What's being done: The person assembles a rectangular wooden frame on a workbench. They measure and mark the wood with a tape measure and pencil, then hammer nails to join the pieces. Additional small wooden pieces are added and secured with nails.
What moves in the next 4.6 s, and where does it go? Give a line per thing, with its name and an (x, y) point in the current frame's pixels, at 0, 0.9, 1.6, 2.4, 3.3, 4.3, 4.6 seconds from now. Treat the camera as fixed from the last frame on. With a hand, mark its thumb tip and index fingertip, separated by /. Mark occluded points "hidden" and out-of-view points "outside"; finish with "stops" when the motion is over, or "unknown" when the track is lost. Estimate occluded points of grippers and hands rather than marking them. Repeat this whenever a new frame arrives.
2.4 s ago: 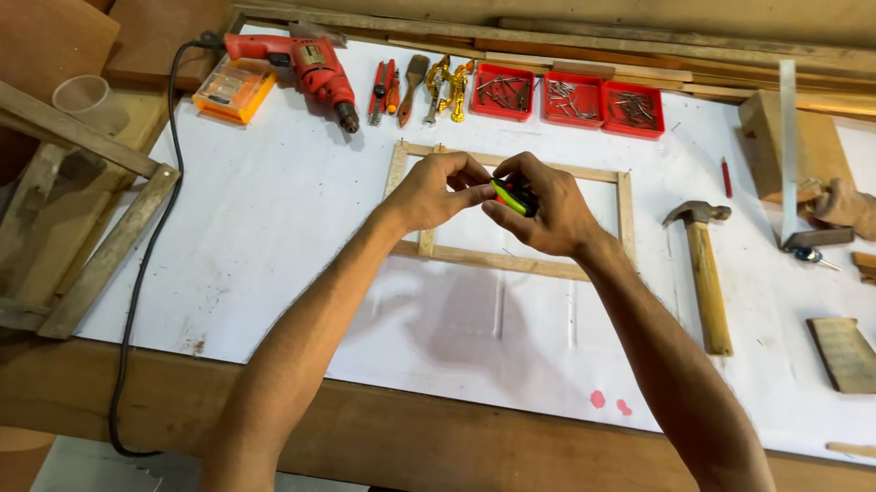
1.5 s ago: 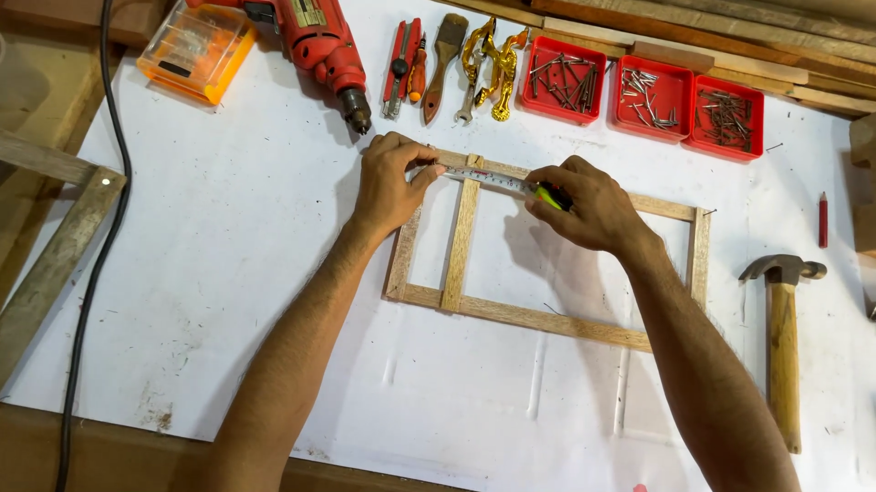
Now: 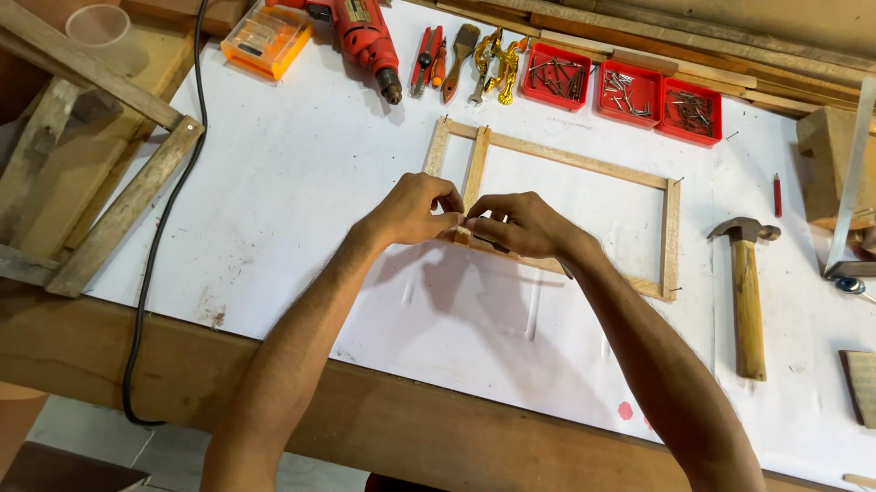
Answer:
green and black tape measure: (498, 239) (525, 252) (526, 251) (571, 249) (817, 341) (796, 346) (796, 346)
claw hammer with wooden handle: (746, 287) (746, 287) (746, 287) (746, 287) (746, 287) (683, 247) (585, 236)
left hand: (457, 221)/(457, 213) (436, 224)/(432, 220) (431, 223)/(429, 221) (521, 231)/(514, 225) (779, 326)/(799, 313) (589, 214)/(595, 200) (471, 217)/(476, 192)
right hand: (474, 224)/(475, 222) (506, 231)/(505, 242) (508, 228)/(504, 242) (548, 263)/(561, 226) (784, 345)/(817, 325) (671, 237)/(682, 227) (578, 208)/(564, 204)

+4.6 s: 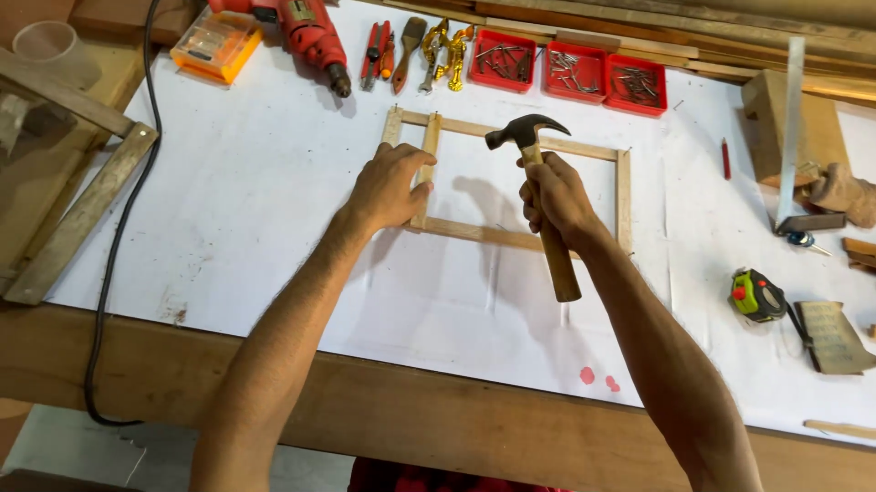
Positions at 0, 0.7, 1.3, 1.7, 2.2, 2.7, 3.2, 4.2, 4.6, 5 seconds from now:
claw hammer with wooden handle: (542, 195) (502, 215) (503, 215) (504, 216) (501, 217) (503, 220) (571, 232) (677, 305) (691, 298) (691, 298)
left hand: (429, 187)/(431, 161) (416, 215)/(422, 175) (418, 213)/(424, 173) (418, 214)/(424, 172) (417, 214)/(423, 173) (419, 218)/(427, 178) (459, 194)/(457, 163) (628, 265)/(620, 242) (618, 233)/(611, 207) (655, 203)/(649, 182)
right hand: (532, 167)/(519, 166) (481, 179)/(473, 196) (481, 178)/(473, 194) (481, 179)/(475, 195) (479, 179)/(472, 195) (477, 183)/(471, 198) (563, 201)/(550, 206) (669, 292)/(689, 274) (703, 280)/(721, 265) (785, 257)/(800, 246)

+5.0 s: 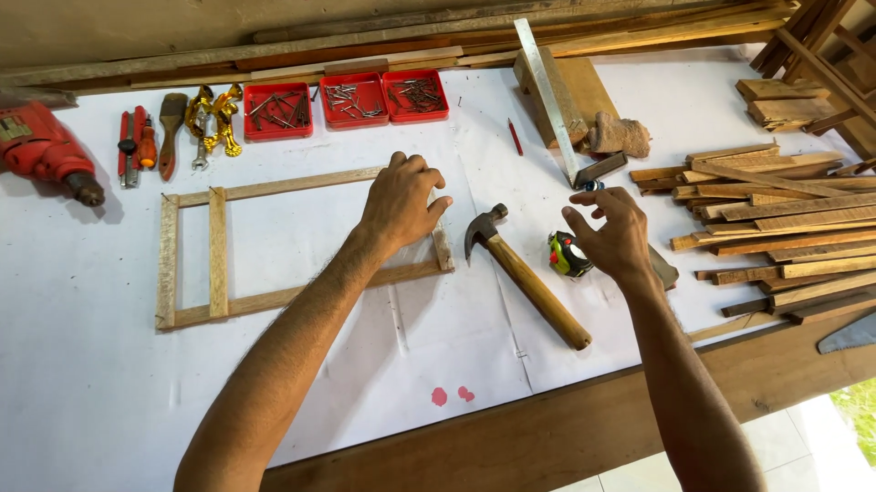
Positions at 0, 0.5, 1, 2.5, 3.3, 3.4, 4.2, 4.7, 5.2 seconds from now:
folded piece of sandpaper: (662, 268) (662, 268) (662, 268) (510, 203) (430, 215) (426, 210) (432, 206) (424, 211) (415, 181)
left hand: (448, 204)/(438, 187) (502, 185)/(493, 172) (519, 186)/(510, 174) (495, 197)/(489, 173) (421, 236)/(427, 211) (416, 241)/(423, 213) (423, 230)/(427, 212) (422, 247)/(387, 206) (414, 251)/(395, 210)
right hand: (566, 214)/(574, 200) (569, 189)/(578, 176) (575, 194)/(582, 187) (540, 188)/(527, 213) (458, 221)/(433, 213) (453, 225)/(429, 216) (446, 230)/(441, 222) (445, 239)/(439, 219) (447, 196)/(425, 184)

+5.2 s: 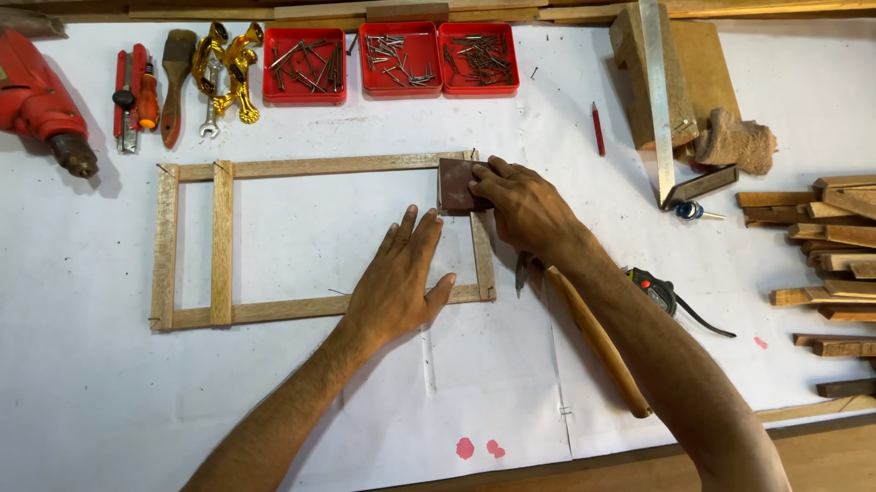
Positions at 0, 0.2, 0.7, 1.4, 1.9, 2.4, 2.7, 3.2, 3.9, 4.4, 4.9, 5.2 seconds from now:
folded piece of sandpaper: (464, 186) (466, 190) (469, 233) (473, 213) (514, 237) (702, 257) (710, 256) (695, 258) (723, 273) stops
left hand: (450, 275)/(434, 219) (450, 275)/(431, 216) (447, 277)/(431, 218) (451, 271)/(429, 209) (482, 245)/(480, 223) (694, 272)/(719, 259) (688, 273)/(709, 259) (688, 294)/(685, 256) (492, 179)/(492, 150) (456, 92)/(453, 79) (447, 81)/(456, 67) (456, 60)/(467, 31)
right hand: (502, 202)/(476, 184) (502, 207)/(476, 193) (493, 257)/(480, 237) (502, 236)/(484, 217) (548, 266)/(528, 232) (738, 287)/(737, 259) (751, 277)/(723, 267) (703, 281)/(709, 267) (529, 224)/(533, 206) (515, 119)/(516, 118) (477, 91)/(481, 87) (466, 90)/(480, 89)

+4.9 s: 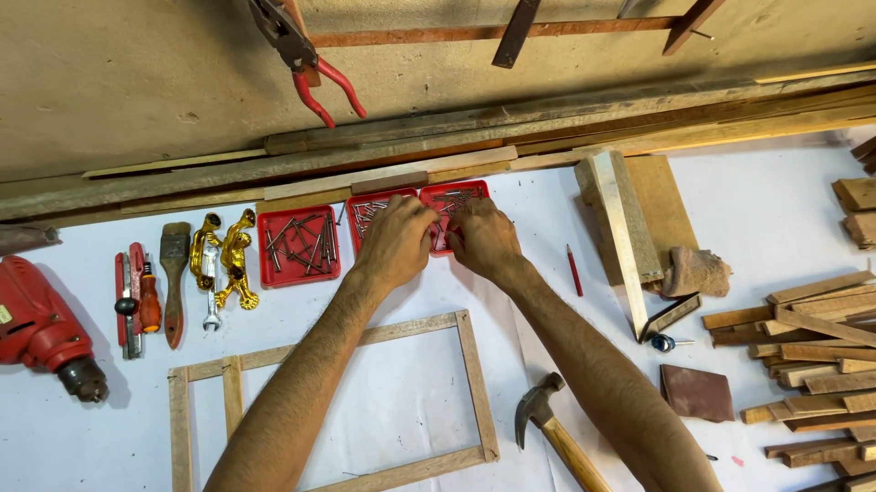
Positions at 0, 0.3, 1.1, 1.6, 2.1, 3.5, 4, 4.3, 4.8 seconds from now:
claw hammer with wooden handle: (575, 455) (575, 455) (575, 455) (575, 455) (575, 455) (631, 460) outside outside (330, 441)
small metal nail: hidden hidden (467, 322) outside outside outside outside outside (162, 488)
left hand: (425, 235)/(432, 220) (432, 220)/(440, 194) (470, 361)/(448, 340) outside outside outside outside outside outside/(157, 491)
right hand: (454, 233)/(457, 229) (442, 227)/(456, 225) (482, 309)/(466, 286) outside outside (602, 475)/(613, 445) outside outside outside/(298, 456)

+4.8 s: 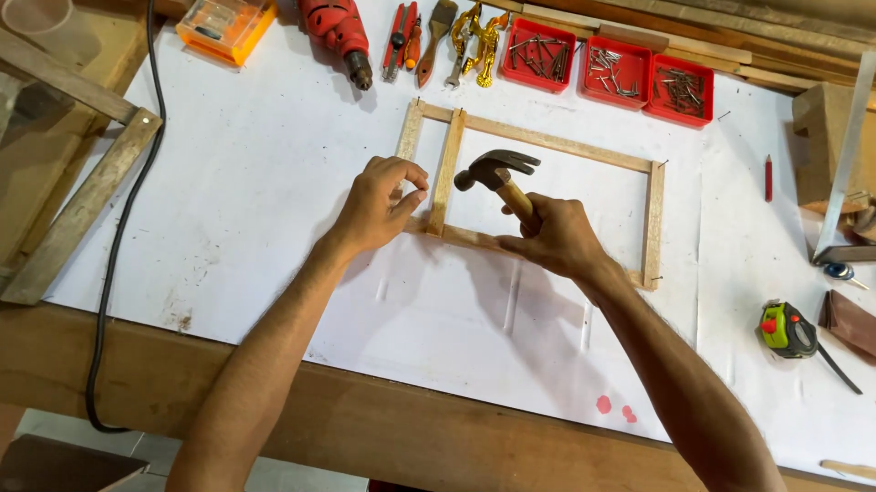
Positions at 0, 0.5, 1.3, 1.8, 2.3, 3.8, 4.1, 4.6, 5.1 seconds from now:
claw hammer with wooden handle: (532, 221) (539, 236) (556, 212) (548, 219) (546, 236) (532, 260) (553, 243) (549, 241) (546, 236)
small metal nail: (424, 189) (431, 193) (465, 217) (466, 220) (468, 223) (466, 225) (471, 224) (468, 230) (468, 230)
left hand: (424, 194)/(421, 188) (429, 197)/(429, 192) (463, 218)/(461, 213) (467, 219)/(466, 216) (472, 230)/(466, 223) (476, 232)/(468, 225) (473, 232)/(467, 226) (468, 247)/(473, 216) (470, 247)/(468, 225)
right hand: (500, 245)/(511, 218) (513, 255)/(519, 241) (524, 218)/(533, 224) (519, 224)/(526, 230) (531, 233)/(532, 205) (518, 270)/(515, 223) (538, 252)/(538, 199) (516, 248)/(529, 229) (512, 244)/(523, 237)

